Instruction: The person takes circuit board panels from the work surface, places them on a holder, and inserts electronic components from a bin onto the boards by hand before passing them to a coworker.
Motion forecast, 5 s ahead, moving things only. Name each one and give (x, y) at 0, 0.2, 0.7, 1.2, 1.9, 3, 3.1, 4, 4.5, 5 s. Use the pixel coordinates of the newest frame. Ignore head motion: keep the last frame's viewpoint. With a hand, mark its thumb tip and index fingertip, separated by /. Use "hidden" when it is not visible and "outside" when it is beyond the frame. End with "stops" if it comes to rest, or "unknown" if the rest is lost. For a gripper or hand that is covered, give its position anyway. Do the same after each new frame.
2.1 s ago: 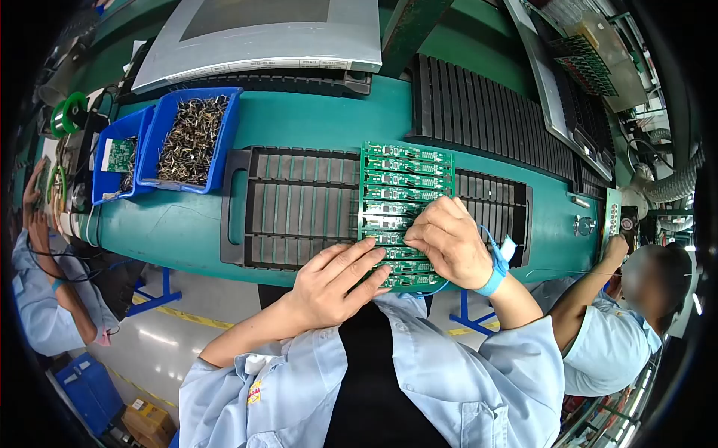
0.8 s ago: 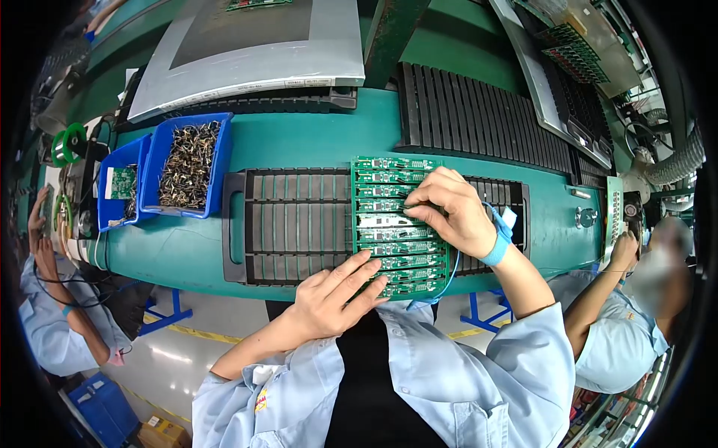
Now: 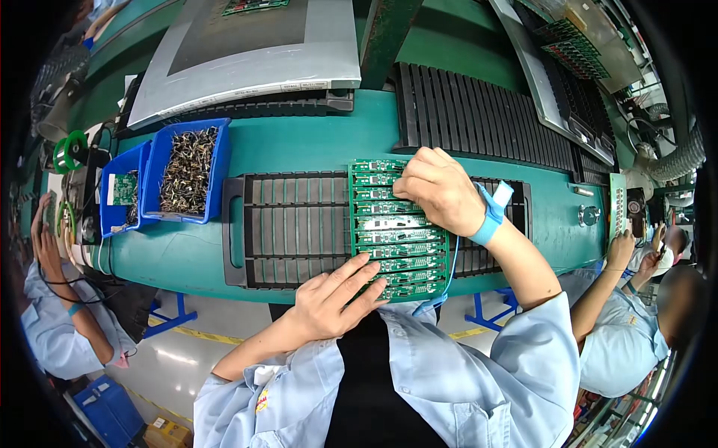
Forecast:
green circuit board panel: (398, 228) (398, 228) (398, 228) (398, 228) (444, 235) (634, 132) (628, 130) (608, 118) (609, 115) (618, 109)
left hand: (379, 291)/(381, 279) (379, 291)/(381, 279) (379, 291)/(381, 279) (378, 294)/(383, 281) (385, 311)/(383, 291) (375, 250)/(376, 248) (371, 249)/(372, 248) (366, 245)/(364, 245) stops
right hand: (400, 192)/(401, 189) (405, 186)/(407, 184) (405, 170)/(408, 170) (417, 159)/(421, 159) (497, 233)/(496, 238) (640, 128)/(637, 128) (636, 127)/(634, 127) (622, 128)/(620, 127) (624, 120)/(621, 124) (627, 109)/(631, 110)

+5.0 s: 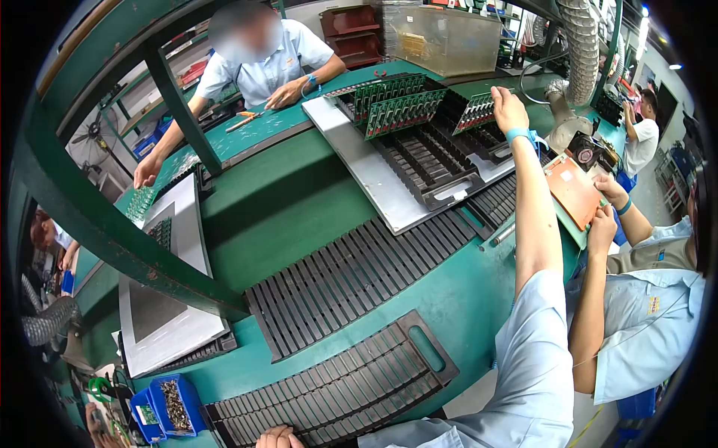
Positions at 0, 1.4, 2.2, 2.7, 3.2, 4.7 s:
green circuit board panel: (159, 237) (159, 237) (182, 311) (167, 350) (244, 386) (303, 411)
left hand: (286, 429)/(288, 429) (285, 368)/(281, 359) (198, 356)/(186, 334) (114, 375)/(112, 362) (192, 398)/(193, 385) (187, 414)/(179, 400)
right hand: (492, 92)/(499, 86) (281, 348)/(269, 342) (282, 355)/(272, 352) (277, 355)/(267, 351) (283, 405)/(274, 394) (355, 443)/(355, 438)

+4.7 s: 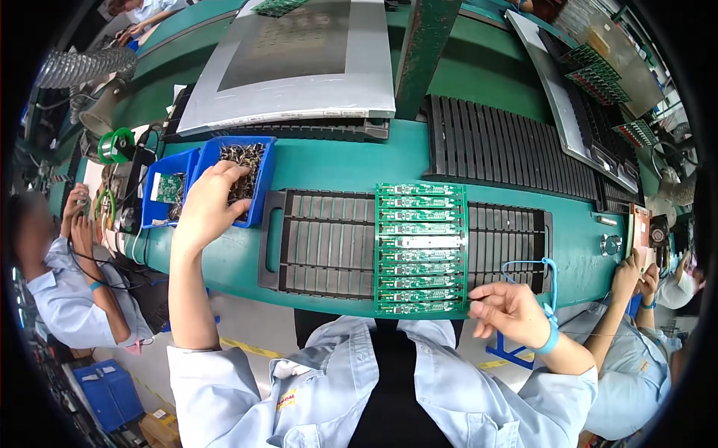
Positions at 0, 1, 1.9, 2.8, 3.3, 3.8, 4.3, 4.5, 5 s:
green circuit board panel: (421, 250) (419, 250) (404, 249) (417, 249) stops
bunch of small electronic components: hidden (239, 181) (218, 160) (360, 184) (358, 184) (358, 183) (368, 180) (369, 179) (374, 182)
left hand: (242, 198)/(244, 173) (237, 187)/(242, 180) (210, 158)/(221, 149) (355, 169)/(367, 167) (355, 165)/(366, 171) (358, 164)/(368, 174) (361, 171)/(368, 176) (364, 173)/(373, 176) (369, 181)/(378, 176)
right hand: (472, 309)/(468, 305) (467, 200)/(466, 192) (427, 189)/(420, 182) (437, 193)/(433, 190) (429, 189)/(428, 187) stops

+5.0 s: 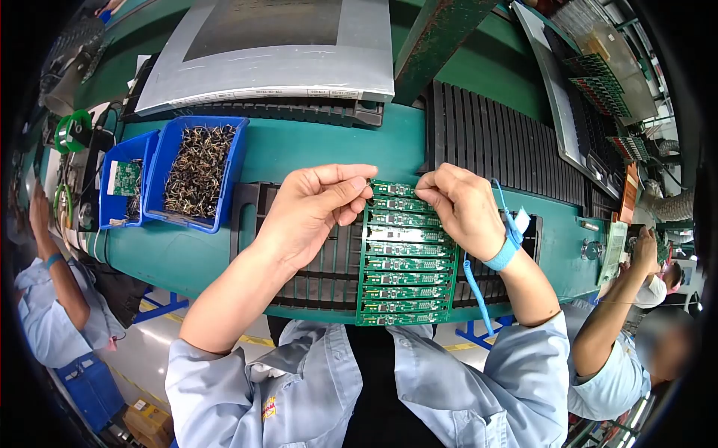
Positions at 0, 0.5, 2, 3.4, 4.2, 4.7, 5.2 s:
bunch of small electronic components: (368, 183) (368, 188) (351, 184) (348, 190) (362, 187) (365, 200) (358, 185)
left hand: (363, 182)/(373, 175) (363, 186)/(376, 177) (348, 171)/(362, 161) (340, 176)/(363, 172) (359, 183)/(370, 186) (373, 199)/(381, 195) (365, 184)/(372, 188)
right hand: (427, 192)/(431, 193) (424, 190)/(428, 189) (425, 209)/(433, 209) (423, 205)/(423, 206) (420, 209)/(421, 207) (431, 213)/(418, 198) (427, 214)/(426, 210)

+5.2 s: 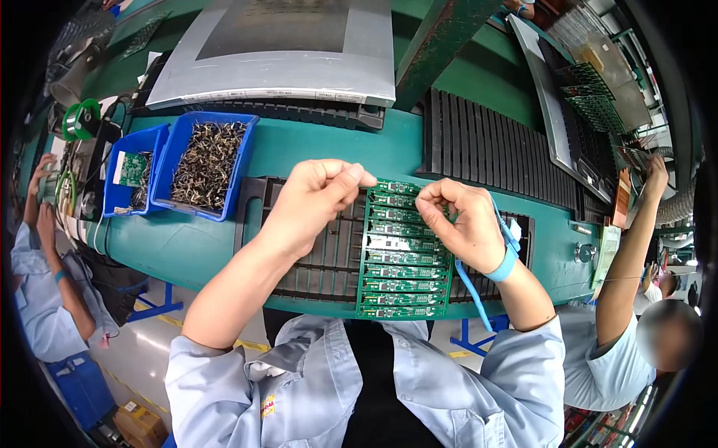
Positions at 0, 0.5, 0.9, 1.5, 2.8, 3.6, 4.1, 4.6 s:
bunch of small electronic components: (361, 179) (372, 198) (373, 198) (374, 196) (425, 229) (398, 230) (351, 206) (364, 213)
left hand: (368, 179)/(374, 183) (363, 203)/(361, 200) (365, 204)/(360, 202) (364, 199)/(361, 200) (410, 230)/(409, 223) (394, 233)/(402, 230) (348, 195)/(361, 190) (360, 203)/(365, 206)
right hand: (424, 209)/(423, 205) (425, 224)/(428, 221) (423, 224)/(428, 222) (421, 221)/(422, 219) (423, 223)/(414, 218) (422, 247)/(425, 242) (422, 229)/(422, 227) (421, 231)/(421, 231)

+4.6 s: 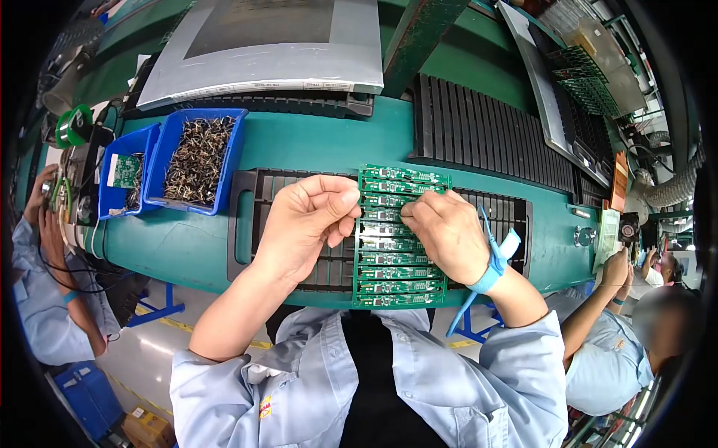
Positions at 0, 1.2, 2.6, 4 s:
bunch of small electronic components: (355, 199) hidden (345, 206) (376, 235)
left hand: (350, 189)/(356, 192) (360, 205)/(363, 183) (343, 202)/(350, 194) (375, 226)/(373, 209)
right hand: (415, 217)/(415, 216) (412, 233)/(409, 224) (414, 236)/(413, 232) (409, 242)/(401, 225)

